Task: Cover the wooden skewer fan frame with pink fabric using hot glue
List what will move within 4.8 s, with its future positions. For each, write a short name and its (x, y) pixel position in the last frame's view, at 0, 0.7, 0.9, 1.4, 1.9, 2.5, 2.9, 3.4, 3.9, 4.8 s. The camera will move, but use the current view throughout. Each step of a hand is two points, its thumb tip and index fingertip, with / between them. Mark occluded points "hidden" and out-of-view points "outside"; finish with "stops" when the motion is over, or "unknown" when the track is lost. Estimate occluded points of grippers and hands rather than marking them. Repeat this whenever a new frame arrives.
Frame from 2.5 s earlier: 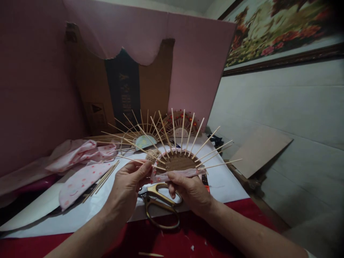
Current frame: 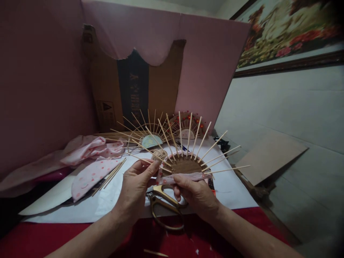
cardboard and skewer fan frame with pink trim: (185, 164) (185, 166) (185, 166) (186, 165) (186, 165) (187, 165) (186, 165) (185, 166) (177, 158) (175, 151)
wooden skewer: (150, 163) (149, 164) (149, 163) (150, 163) (151, 163) (151, 163) (150, 163) (150, 163) (141, 158) hidden
left hand: (161, 163)/(157, 168) (159, 162)/(156, 169) (159, 162)/(156, 169) (160, 161)/(157, 168) (160, 162)/(157, 170) (160, 162)/(156, 169) (159, 163)/(156, 169) (160, 163)/(156, 168) (153, 157)/(149, 159) (159, 165)/(156, 163)
right hand: (176, 176)/(172, 187) (175, 177)/(170, 190) (175, 177)/(173, 193) (175, 177)/(167, 188) (175, 178)/(169, 190) (175, 177)/(171, 191) (175, 178)/(171, 191) (176, 178)/(168, 190) (179, 170)/(172, 176) (180, 171)/(173, 173)

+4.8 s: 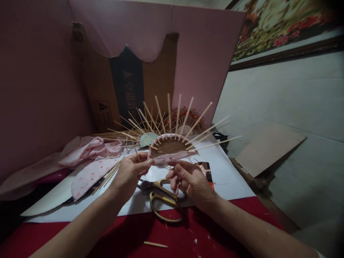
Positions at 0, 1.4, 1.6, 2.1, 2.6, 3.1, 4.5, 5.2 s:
cardboard and skewer fan frame with pink trim: (170, 146) (158, 158) (158, 159) (158, 156) (157, 148) (161, 146) (157, 157) (158, 157)
left hand: (155, 161)/(152, 159) (144, 170)/(142, 166) (141, 169)/(139, 163) (147, 167)/(143, 169) (146, 155)/(144, 156) (148, 149)/(147, 152) (143, 164)/(141, 164) unknown
right hand: (176, 166)/(169, 169) (166, 186)/(162, 186) (166, 186)/(162, 186) (166, 186)/(162, 187) (165, 186)/(161, 186) (165, 185)/(161, 185) (167, 181)/(162, 183) (168, 181)/(162, 183)

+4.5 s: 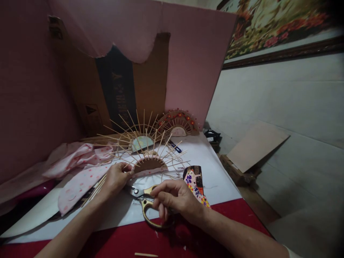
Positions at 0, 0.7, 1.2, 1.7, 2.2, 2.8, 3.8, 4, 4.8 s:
cardboard and skewer fan frame with pink trim: (149, 163) (150, 164) (151, 164) (150, 166) (149, 152) (169, 154) (151, 143) (151, 144) (156, 150)
wooden skewer: hidden hidden hidden hidden hidden (122, 167) (109, 170) (110, 170) (122, 176)
right hand: (157, 195)/(152, 195) (157, 195)/(152, 195) (158, 195)/(153, 196) (158, 195)/(153, 196) (159, 184)/(155, 186) (165, 160)/(166, 170) (193, 163)/(193, 170) (199, 184)/(202, 179) (191, 197)/(187, 185)

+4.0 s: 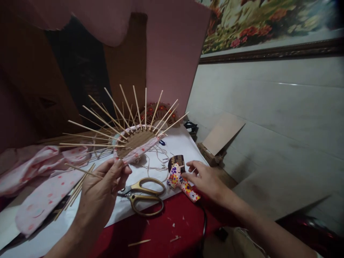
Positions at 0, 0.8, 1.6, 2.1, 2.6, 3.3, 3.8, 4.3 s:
cardboard and skewer fan frame with pink trim: (137, 140) (142, 146) (149, 151) (149, 154) (148, 157) stops
wooden skewer: (90, 173) (107, 178) (112, 182) (111, 182) (113, 184) stops
floral hot glue gun: (181, 182) (185, 171) (157, 163) (158, 161) (155, 162) stops
left hand: (126, 161)/(124, 162) (132, 165)/(133, 169) (138, 169)/(143, 170) (135, 170)/(141, 168) (135, 170)/(139, 178) stops
right hand: (183, 172)/(185, 167) (179, 184)/(174, 175) (153, 175)/(153, 187) (154, 173)/(155, 186) (152, 175)/(148, 180) (152, 176)/(141, 172) (152, 176)/(141, 166) (152, 177)/(141, 165)

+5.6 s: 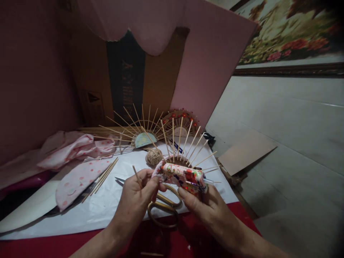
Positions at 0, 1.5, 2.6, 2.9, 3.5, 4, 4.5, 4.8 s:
right hand: (181, 187)/(168, 175) (183, 187)/(172, 169) (184, 190)/(172, 176) (182, 191)/(170, 172) (184, 187)/(172, 174) (179, 185)/(166, 175) (181, 183)/(169, 171) (182, 183)/(171, 179)

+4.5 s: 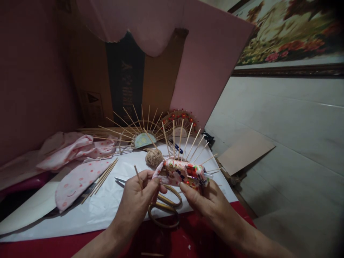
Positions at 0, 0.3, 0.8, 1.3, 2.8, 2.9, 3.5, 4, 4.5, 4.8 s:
cardboard and skewer fan frame with pink trim: (176, 166) (176, 166) (174, 164) (173, 165) (156, 148) (156, 148) (158, 150) (167, 152) (176, 153) (178, 155)
wooden skewer: (140, 182) (140, 182) (137, 177) (137, 177) (117, 162) (118, 162) (120, 164) (124, 167) (129, 168) (132, 165)
floral hot glue gun: (185, 172) (186, 173) (191, 167) (189, 162) (201, 189) (199, 191) (194, 171) (204, 172) stops
small dark printed container: hidden hidden hidden hidden (197, 174) (197, 174) (188, 160) hidden hidden hidden
left hand: (162, 175)/(163, 185) (161, 176)/(163, 185) (158, 174)/(162, 184) (158, 175)/(162, 186) (143, 160)/(143, 163) (144, 161)/(144, 163) (145, 161)/(144, 164) (151, 164)/(152, 168) (146, 164)/(144, 161) (138, 157)/(146, 162)
right hand: (182, 182)/(169, 171) (182, 183)/(171, 179) (186, 180)/(191, 205) (185, 172)/(189, 193) (207, 199)/(202, 189) (206, 200)/(201, 189) (195, 175)/(194, 167) (181, 181)/(177, 172) (179, 158)/(173, 164) (184, 156)/(175, 166)

